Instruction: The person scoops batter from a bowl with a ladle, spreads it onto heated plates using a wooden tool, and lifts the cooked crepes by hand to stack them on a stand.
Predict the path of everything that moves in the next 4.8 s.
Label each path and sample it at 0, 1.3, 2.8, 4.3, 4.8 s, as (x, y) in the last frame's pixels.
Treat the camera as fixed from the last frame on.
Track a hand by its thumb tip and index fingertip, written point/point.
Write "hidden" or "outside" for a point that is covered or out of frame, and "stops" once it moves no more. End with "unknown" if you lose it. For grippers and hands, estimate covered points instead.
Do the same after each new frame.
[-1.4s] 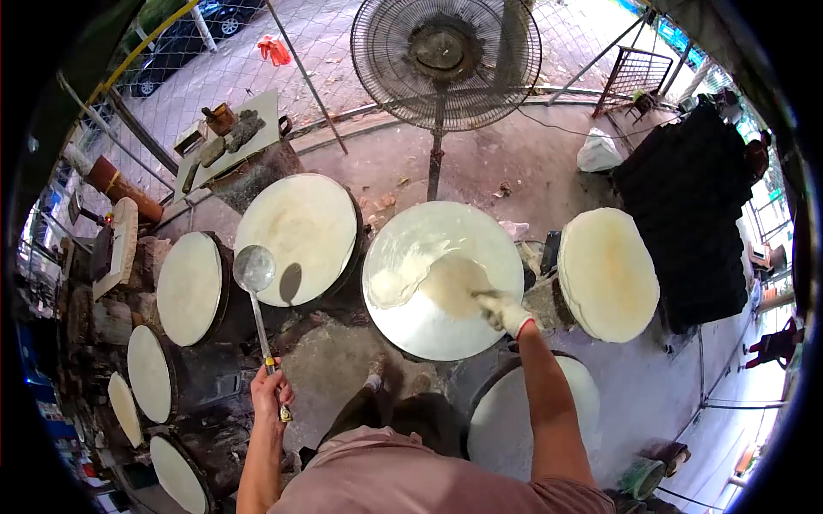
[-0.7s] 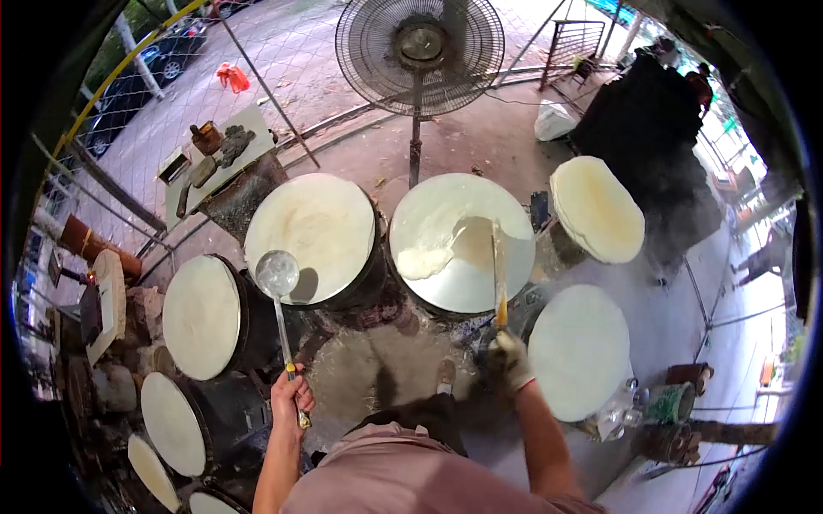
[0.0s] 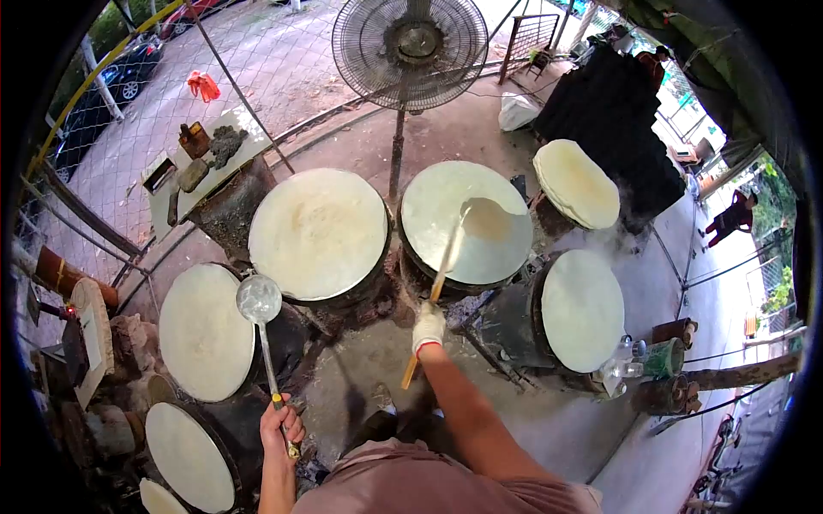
metal ladle with yellow-trimmed handle: (267, 360) (486, 305) (452, 282) (471, 265) (493, 255)
long wooden batter spreader: (436, 290) (514, 291) (525, 287) (524, 266) (523, 264)
left hand: (284, 409)/(286, 397) (494, 358)/(493, 342) (452, 335)/(454, 322) (484, 300)/(481, 304) (504, 291)/(501, 300)
right hand: (426, 302)/(426, 308) (519, 315)/(514, 320) (530, 304)/(528, 296) (538, 281)/(531, 286) (525, 285)/(518, 282)

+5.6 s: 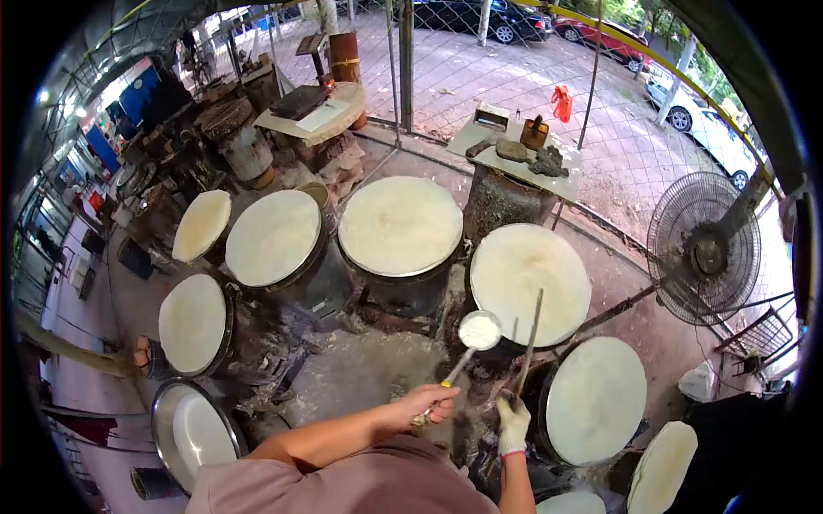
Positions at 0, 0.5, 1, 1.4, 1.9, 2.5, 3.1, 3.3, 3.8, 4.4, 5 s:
metal ladle with yellow-trimmed handle: (455, 369) (324, 257) (287, 233) (334, 228) (388, 239) (385, 247) (499, 337) (538, 358) (516, 365) (314, 383) (234, 379)
long wooden batter spreader: (526, 362) (467, 202) (449, 168) (579, 290) (591, 309) (620, 258) (746, 425) (689, 449) (651, 464) (267, 398) (249, 406)
large round thin crepe: (400, 226) (400, 226) (392, 205) (520, 257) (529, 283) (553, 249) (712, 449) (690, 466) (664, 470) (664, 470) hidden
large round thin crepe: (530, 284) (530, 284) (530, 284) (531, 278) (533, 270) (535, 257) (719, 447) (692, 468) hidden hidden hidden
left hand: (456, 390)/(446, 399) (324, 286)/(322, 283) (286, 254)/(289, 253) (324, 246)/(328, 246) (373, 257)/(380, 259) (376, 270)/(380, 270) (485, 356)/(487, 358) (522, 379)/(522, 383) (506, 390)/(497, 396) (310, 399)/(323, 412) (235, 398)/(243, 403)
right hand: (502, 401)/(506, 392) (460, 215)/(467, 222) (431, 186)/(438, 189) (561, 284)/(565, 289) (573, 315)/(579, 323) (593, 255)/(597, 256) (742, 438)/(745, 434) (686, 468)/(687, 465) (646, 471)/(650, 469) (300, 412)/(298, 388) (357, 271)/(351, 278)

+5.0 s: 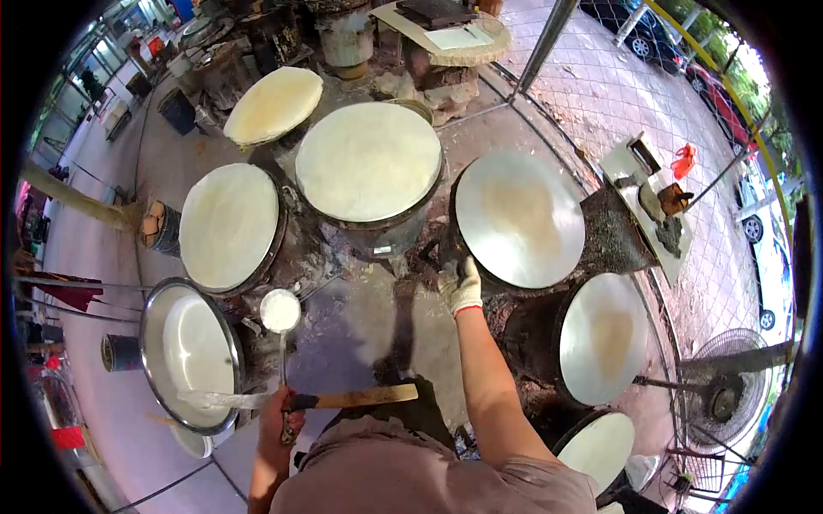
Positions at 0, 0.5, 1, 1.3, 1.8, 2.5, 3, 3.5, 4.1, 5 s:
metal ladle with yellow-trimmed handle: (283, 360) (277, 359) (277, 349) (267, 370) (216, 405) (155, 383) (146, 353) (140, 299) (139, 279) (148, 376)
long wooden batter spreader: (298, 401) (296, 396) (296, 384) (278, 403) (236, 428) (169, 406) (160, 368) (153, 311) (149, 293) (163, 392)
large round thin crepe: (229, 226) (229, 226) (229, 226) (229, 226) (229, 226) (219, 227) (197, 144) (269, 97) (277, 108) (269, 107)
left hand: (281, 387)/(291, 395) (276, 387)/(286, 391) (286, 376)/(296, 381) (278, 389)/(291, 395) (227, 419)/(235, 425) (161, 401)/(166, 404) (152, 367)/(157, 370) (141, 314)/(147, 314) (139, 292)/(145, 293) (153, 389)/(158, 390)
right hand: (470, 258)/(458, 262) (478, 245)/(464, 246) (459, 250)/(444, 257) (317, 337)/(312, 337) (238, 326)/(247, 315) (187, 269)/(187, 260) (162, 117)/(173, 108) (297, 71)/(296, 73) (313, 88)/(310, 93) (224, 285)/(222, 287)

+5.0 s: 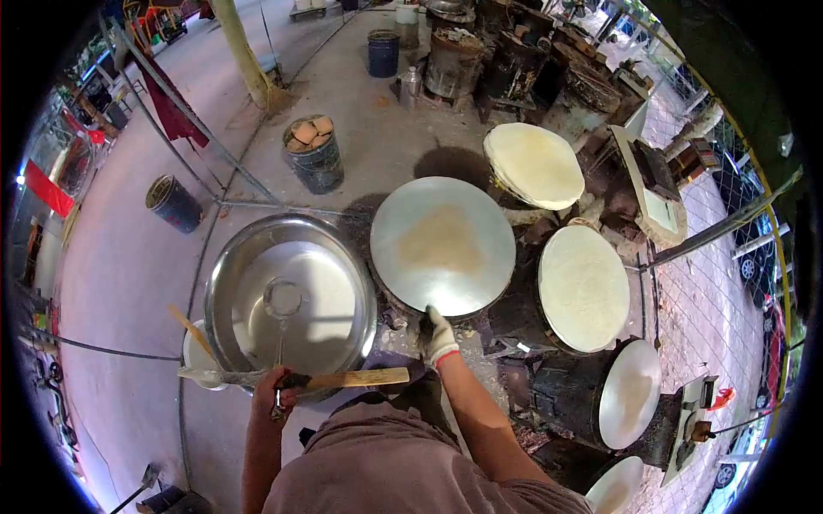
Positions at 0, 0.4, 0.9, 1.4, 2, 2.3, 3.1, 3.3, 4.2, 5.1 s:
metal ladle with yellow-trimmed handle: (280, 347) (253, 368) (284, 362) (326, 357) (269, 368) (242, 378) (249, 342) (261, 346) (193, 286) (536, 480)
long wooden batter spreader: (294, 380) (269, 398) (301, 391) (344, 390) (335, 316) (323, 359) (300, 333) (306, 332) (245, 304) (533, 484)
left hand: (278, 367)/(286, 372) (254, 389)/(260, 392) (284, 382)/(290, 384) (329, 379)/(337, 383) (276, 384)/(281, 391) (248, 406)/(249, 406) (257, 364)/(257, 366) (266, 371)/(264, 370) (200, 328)/(196, 329) (510, 491)/(502, 496)
right hand: (430, 310)/(421, 306) (432, 299)/(424, 299) (430, 301)/(416, 305) (390, 341)/(389, 345) (348, 335)/(350, 328) (321, 364)/(335, 360) (310, 339)/(318, 335) (317, 342)/(325, 340) (246, 308)/(248, 307) (523, 503)/(532, 489)

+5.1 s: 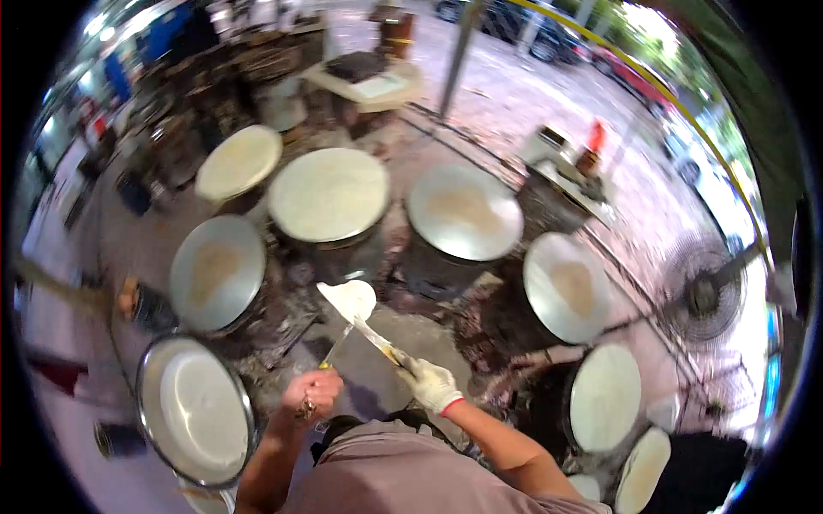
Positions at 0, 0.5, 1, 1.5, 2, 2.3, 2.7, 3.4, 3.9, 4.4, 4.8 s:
metal ladle with yellow-trimmed handle: (337, 344) (578, 313) (591, 301) (597, 263) (587, 243) (582, 237) (570, 229) (555, 223) (542, 219) (534, 235) (529, 283)
long wooden batter spreader: (390, 351) (547, 363) (589, 345) (593, 324) (584, 297) (585, 290) (587, 283) (584, 278) (596, 289) (591, 287) (608, 298)
left hand: (328, 372)/(316, 381) (562, 329)/(557, 328) (577, 311)/(575, 307) (571, 261)/(575, 259) (564, 243)/(568, 237) (549, 229)/(565, 226) (539, 218)/(554, 217) (531, 234)/(532, 229) (535, 245)/(532, 243) (530, 267)/(527, 265) (507, 312)/(508, 300)
right hand: (403, 373)/(400, 355) (549, 387)/(550, 379) (586, 348)/(584, 347) (584, 329)/(587, 331) (582, 302)/(583, 305) (584, 296)/(581, 297) (588, 290)/(582, 292) (587, 288)/(580, 291) (594, 296)/(591, 296) (597, 289)/(590, 290) (612, 300)/(606, 298)

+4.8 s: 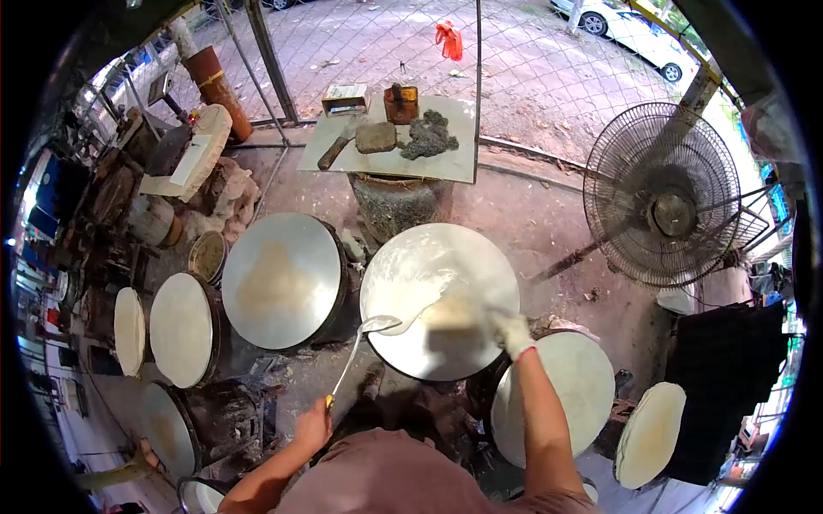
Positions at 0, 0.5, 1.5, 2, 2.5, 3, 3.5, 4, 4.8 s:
metal ladle with yellow-trimmed handle: (351, 360) (355, 375) (206, 350) (203, 373) (270, 423) (326, 436) (313, 420) (325, 414) (379, 379)
long wooden batter spreader: (489, 312) (447, 350) (349, 376) (373, 390) (440, 405) (427, 423) (455, 390) (457, 387) (475, 390)
left hand: (328, 418)/(323, 403) (335, 433)/(329, 420) (213, 405)/(215, 399) (207, 415)/(213, 406) (276, 464)/(280, 451) (327, 483)/(331, 467) (307, 466)/(314, 453) (314, 456)/(320, 445) (377, 415)/(373, 415)
right hand: (494, 317)/(488, 311) (463, 359)/(456, 354) (331, 386)/(341, 384) (364, 398)/(372, 396) (431, 425)/(436, 421) (435, 445)/(441, 432) (456, 400)/(459, 390) (452, 396)/(457, 383) (469, 412)/(465, 406)

